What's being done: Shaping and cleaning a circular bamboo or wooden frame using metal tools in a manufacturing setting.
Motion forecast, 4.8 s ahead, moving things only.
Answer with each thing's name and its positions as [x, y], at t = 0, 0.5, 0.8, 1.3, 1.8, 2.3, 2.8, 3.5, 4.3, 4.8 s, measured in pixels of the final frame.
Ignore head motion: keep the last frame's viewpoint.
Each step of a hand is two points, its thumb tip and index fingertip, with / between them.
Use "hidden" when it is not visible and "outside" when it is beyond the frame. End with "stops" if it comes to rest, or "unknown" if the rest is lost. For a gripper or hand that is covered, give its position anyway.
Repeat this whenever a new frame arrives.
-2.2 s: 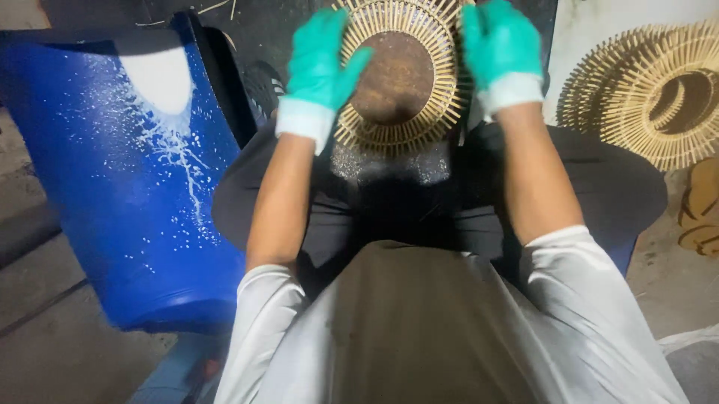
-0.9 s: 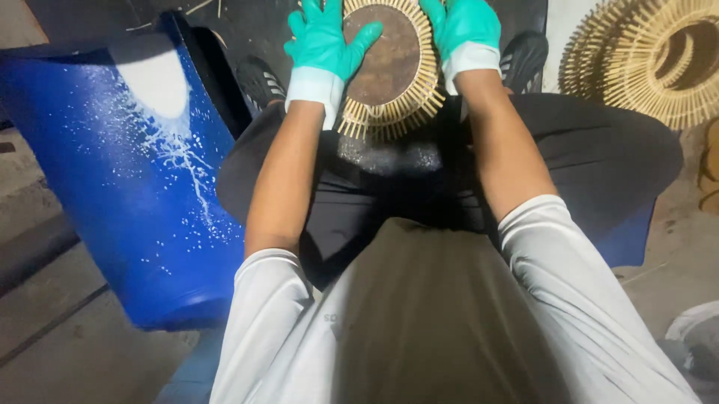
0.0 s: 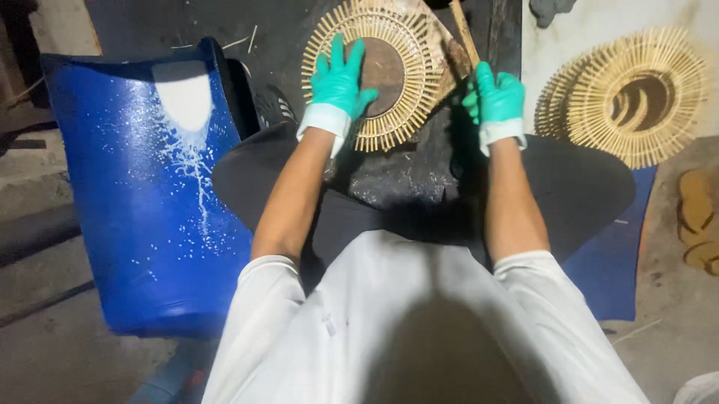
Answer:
flat wooden stick: [465, 36] [398, 80] [408, 82] [430, 80] [450, 79] [453, 78] [449, 77] [435, 145] [436, 142] [450, 85]
long dark metal blade: [458, 70] [464, 16] [602, 52] [459, 50] [467, 60] [479, 64] [474, 69] [453, 171] [457, 155] [474, 72]
left hand: [380, 96]/[355, 36] [354, 45]/[355, 43] [369, 58]/[370, 45] [399, 78]/[374, 47] [389, 106]/[371, 43] [390, 107]/[373, 48] [390, 110]/[379, 50] [398, 99]/[380, 42] [388, 109]/[388, 51] [392, 108]/[384, 48]
right hand: [478, 66]/[475, 88] [468, 83]/[485, 88] [508, 71]/[501, 60] [436, 86]/[440, 84] [458, 81]/[475, 78] [462, 80]/[483, 75] [456, 81]/[473, 79] [455, 146]/[438, 154] [457, 136]/[443, 148] [462, 85]/[486, 82]

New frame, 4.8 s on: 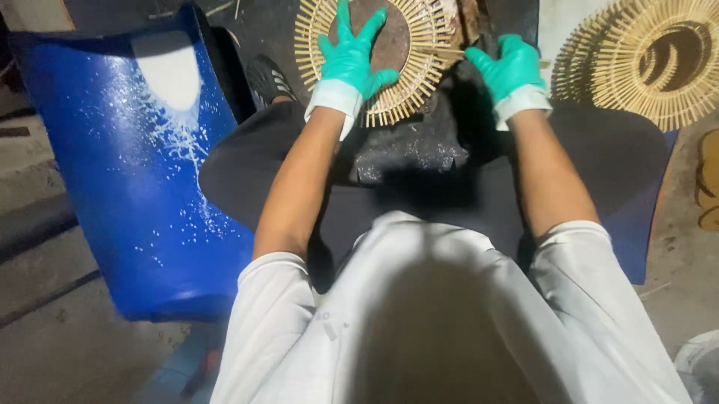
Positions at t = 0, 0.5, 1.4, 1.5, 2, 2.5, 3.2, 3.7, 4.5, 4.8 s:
rusty round metal disc: [371, 39] [371, 45] [373, 42] [373, 38] [373, 42] [376, 41] [383, 46] stops
flat wooden stick: [458, 53] [468, 108] [435, 134] [438, 128] [438, 122] [487, 50] [469, 60] [481, 47] [469, 57] [495, 31]
long dark metal blade: [485, 34] [486, 145] [456, 157] [457, 139] [458, 124] [535, 37] [502, 47] [519, 41] [496, 47] [538, 36]
left hand: [393, 82]/[382, 11] [396, 70]/[366, 8] [403, 54]/[354, 4] [401, 58]/[358, 4] [395, 75]/[375, 8] [393, 78]/[366, 17] [403, 83]/[380, 10] [404, 84]/[384, 15] [401, 85]/[389, 15] [398, 82]/[392, 16]
right hand: [471, 53]/[499, 47] [487, 102]/[463, 103] [447, 133]/[434, 137] [451, 127]/[436, 129] [454, 120]/[440, 121] [499, 47]/[513, 54] [480, 56]/[496, 52] [494, 40]/[509, 31] [478, 55]/[492, 53] [508, 35]/[514, 36]

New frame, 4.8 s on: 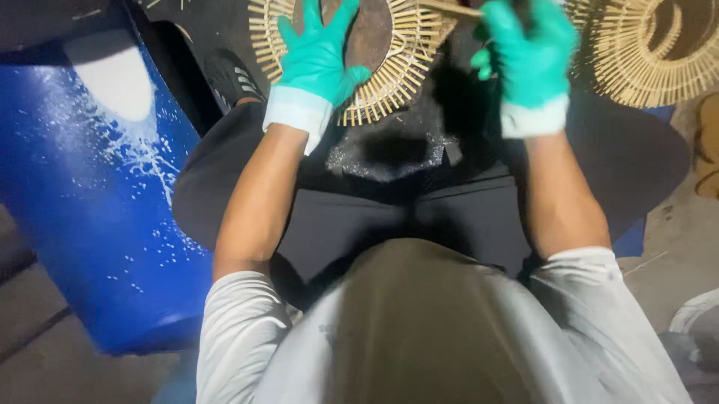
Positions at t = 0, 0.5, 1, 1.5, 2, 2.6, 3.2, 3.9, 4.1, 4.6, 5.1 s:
spoked circular bamboo frame: [348, 25] [346, 28] [349, 37] [354, 31] [350, 29] [351, 35] [353, 34] [353, 33] [353, 35] [357, 41] [360, 41]
rusty round metal disc: [345, 27] [345, 28] [347, 39] [351, 33] [349, 30] [350, 38] [350, 36] [350, 35] [349, 38] [355, 42] [356, 42]
flat wooden stick: [472, 12] [424, 82] [441, 87] [451, 73] [447, 65] [438, 82] [453, 67] [457, 60] [459, 64] [474, 31] [461, 41]
long dark metal blade: [521, 17] [543, 108] [554, 111] [570, 105] [572, 97] [562, 106] [566, 89] [574, 85] [573, 86] [527, 25] [507, 27]
left hand: [367, 73]/outside [370, 63]/outside [355, 83]/[368, 20] [359, 80]/[363, 12] [362, 79]/[360, 9] [366, 81]/[365, 26] [366, 81]/[359, 16] [353, 90]/[366, 27] [348, 89]/[368, 34] [375, 86]/[357, 13] [370, 93]/[368, 22]
right hand: [487, 18]/[494, 17] [448, 83]/[444, 68] [462, 77]/[460, 65] [471, 69]/[468, 57] [466, 68]/[461, 58] [466, 73]/[463, 61] [472, 64]/[470, 52] [477, 67]/[473, 54] [479, 67]/[475, 55] [493, 29]/[505, 22] [478, 36]/[494, 26]

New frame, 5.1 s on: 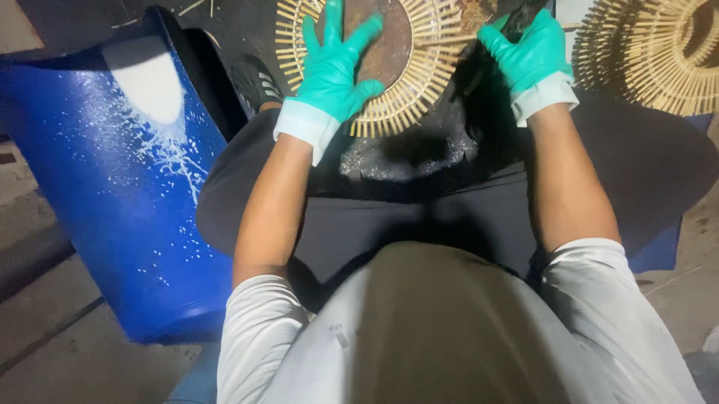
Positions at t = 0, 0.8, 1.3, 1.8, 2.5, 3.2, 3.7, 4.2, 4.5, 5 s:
flat wooden stick: [472, 38] [469, 36] [474, 30] [477, 22] [437, 147] [471, 97] [502, 50] [473, 37] [499, 19] [462, 67]
long dark metal blade: [519, 22] [511, 25] [516, 20] [523, 19] [459, 162] [462, 156] [547, 56] [505, 45] [538, 35] [562, 76]
left hand: [379, 92]/[377, 21] [380, 86]/[370, 10] [383, 89]/[375, 11] [379, 84]/[373, 10] [388, 83]/[360, 15] [384, 87]/[368, 15] [389, 87]/[370, 19] [395, 89]/[378, 13] [388, 87]/[374, 16] [384, 84]/[373, 19]
right hand: [489, 32]/[506, 22] [486, 32]/[499, 21] [488, 29]/[502, 22] [494, 26]/[503, 25] [462, 129]/[444, 124] [460, 129]/[434, 125] [515, 60]/[531, 34] [486, 46]/[512, 11] [507, 44]/[532, 14] [479, 75]/[487, 56]

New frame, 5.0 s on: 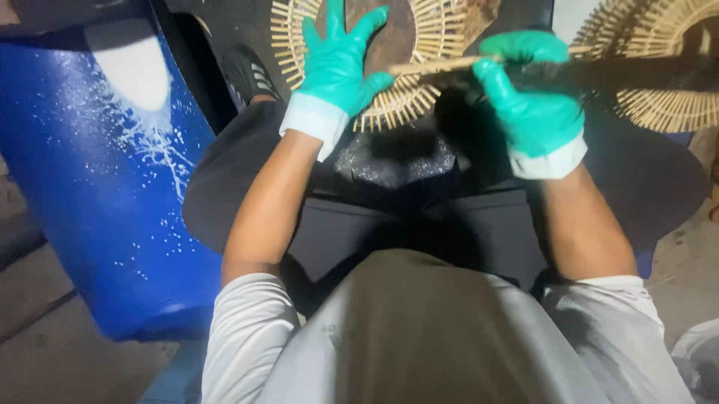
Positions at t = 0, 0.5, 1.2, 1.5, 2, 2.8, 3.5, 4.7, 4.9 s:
flat wooden stick: [472, 62] [503, 29] [493, 34] [486, 45] [497, 32] [477, 36] [500, 11] [499, 16] [490, 89]
long dark metal blade: [573, 76] [554, 26] [570, 30] [579, 53] [601, 48] [522, 29] [588, 26] [528, 52] [522, 109]
left hand: [387, 78]/[380, 9] [392, 82]/[380, 3] [389, 80]/[382, 4] [387, 79]/[384, 4] [374, 84]/[393, 14] [392, 80]/[387, 3] [388, 84]/[388, 10] [391, 91]/[394, 10] [393, 91]/[395, 9]
right hand: [489, 71]/[498, 52] [521, 34]/[536, 27] [502, 48]/[512, 37] [498, 51]/[504, 37] [513, 38]/[523, 24] [492, 35]/[513, 36] [527, 28]/[530, 20] [521, 24]/[539, 12] [528, 63]/[504, 53]

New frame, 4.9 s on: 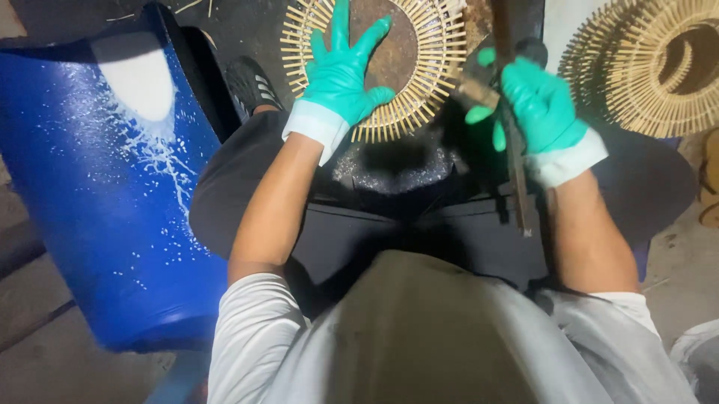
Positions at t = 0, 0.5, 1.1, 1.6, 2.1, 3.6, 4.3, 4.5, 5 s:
spoked circular bamboo frame: [374, 54] [367, 52] [364, 63] [383, 56] [375, 50] [347, 10] [339, 15] [339, 18] [334, 8]
rusty round metal disc: [373, 52] [366, 50] [364, 63] [383, 56] [375, 50] [342, 11] [337, 11] [337, 14] [332, 3]
flat wooden stick: [477, 92] [473, 109] [505, 0] [474, 8] [467, 14] [453, 15] stops
long dark metal blade: [509, 112] [488, 131] [513, 51] [487, 76] [483, 84] [602, 4] [463, 89] [461, 92] [456, 91]
left hand: [387, 99]/[387, 23] [386, 94]/[380, 18] [311, 69]/[275, 46] [303, 55]/[301, 63] [294, 48]/[295, 52] [356, 14]/outside [367, 60]/outside [364, 59]/outside [378, 45]/outside
right hand: [512, 69]/[490, 61] [481, 103]/[456, 103] [515, 19]/[503, 30] [492, 19]/[484, 31] [488, 11]/[485, 23] outside [457, 78]/[457, 52] stops

